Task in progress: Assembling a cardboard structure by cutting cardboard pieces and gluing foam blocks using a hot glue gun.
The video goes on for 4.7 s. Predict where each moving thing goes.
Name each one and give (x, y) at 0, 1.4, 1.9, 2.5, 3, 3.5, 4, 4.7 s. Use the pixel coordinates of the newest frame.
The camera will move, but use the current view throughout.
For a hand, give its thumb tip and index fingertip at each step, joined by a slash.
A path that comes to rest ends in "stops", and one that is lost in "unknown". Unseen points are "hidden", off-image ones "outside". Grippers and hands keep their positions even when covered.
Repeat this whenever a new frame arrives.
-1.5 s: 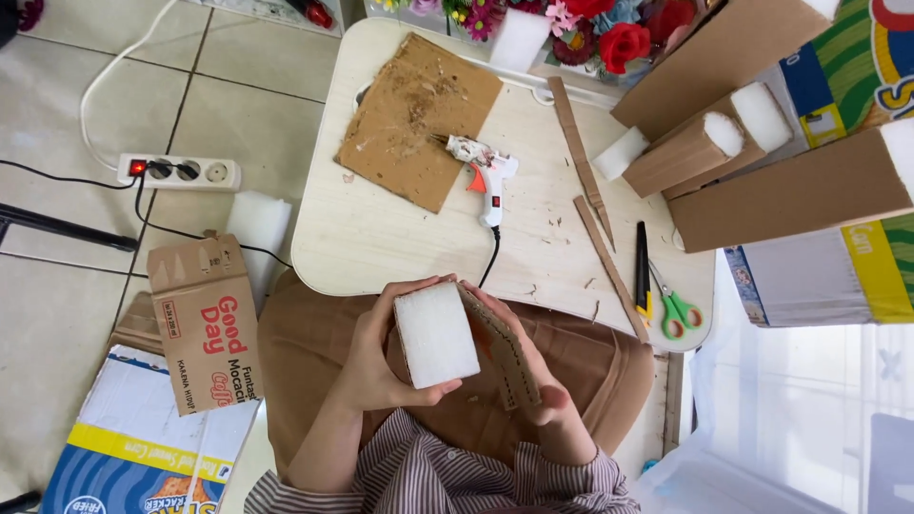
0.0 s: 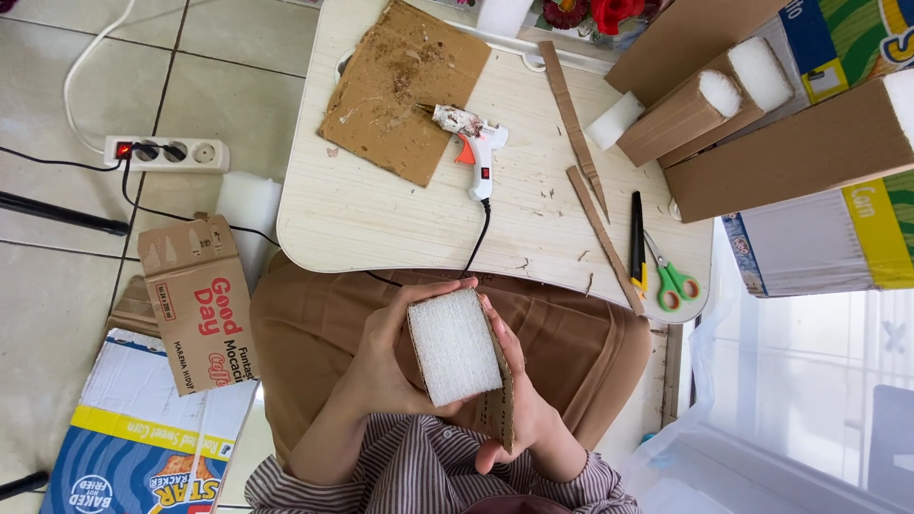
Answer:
white foam block wrapped in cardboard: (456, 348) (459, 348) (439, 344) (467, 342) (501, 368) (497, 347) (501, 357) (486, 365)
left hand: (466, 402)/(454, 286) (479, 401)/(452, 285) (457, 411)/(444, 284) (486, 416)/(457, 271) (496, 426)/(488, 307) (499, 398)/(469, 307) (502, 396)/(496, 311) (491, 410)/(490, 324)
right hand: (482, 473)/(494, 321) (464, 464)/(503, 360) (415, 441)/(487, 362) (450, 410)/(514, 341) (495, 413)/(539, 338) (517, 386)/(567, 359) (502, 394)/(544, 344) (492, 406)/(527, 349)

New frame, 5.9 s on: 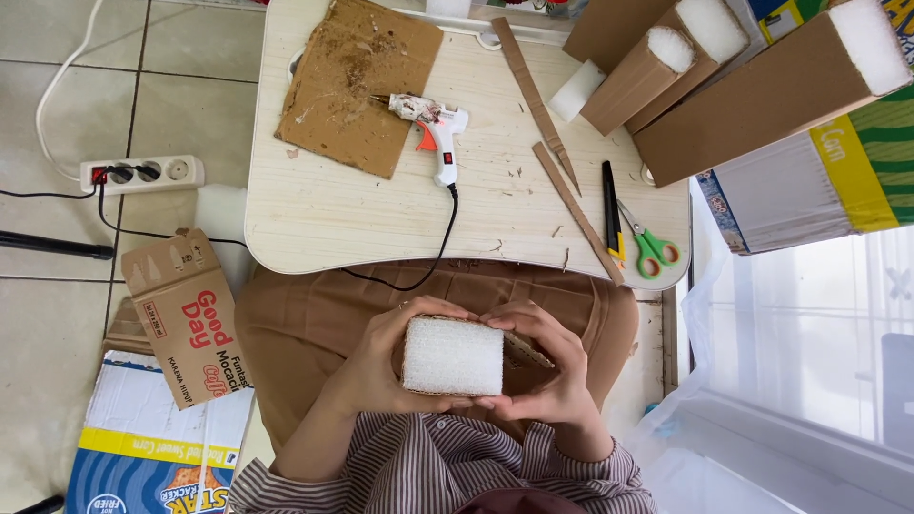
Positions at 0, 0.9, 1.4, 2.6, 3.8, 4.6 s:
white foam block wrapped in cardboard: (454, 356) (472, 354) (508, 364) (489, 320) (483, 319) (494, 322)
left hand: (456, 412)/(459, 316) (482, 392)/(483, 331) (463, 419)/(477, 322) (461, 359)/(469, 291) (465, 353)/(469, 294) (463, 360)/(464, 291)
right hand: (480, 401)/(491, 323) (496, 382)/(512, 332) (540, 420)/(552, 360) (514, 355)/(524, 296) (506, 352)/(519, 298) (519, 357)/(531, 298)

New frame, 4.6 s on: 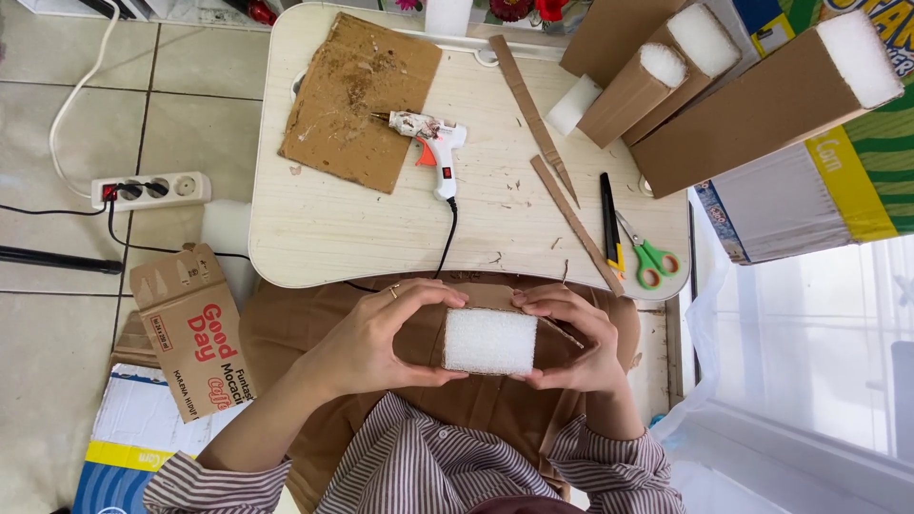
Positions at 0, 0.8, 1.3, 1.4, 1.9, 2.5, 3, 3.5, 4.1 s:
white foam block wrapped in cardboard: (490, 337) (486, 338) (484, 337) (480, 338) (480, 341) (473, 340) (470, 340) (474, 341) (470, 347)
right hand: (515, 371)/(527, 313) (512, 375)/(523, 316) (508, 369)/(521, 314) (505, 370)/(518, 317) (505, 373)/(518, 319) (497, 370)/(511, 320) (496, 370)/(507, 319) (501, 374)/(512, 319) (501, 384)/(505, 320)

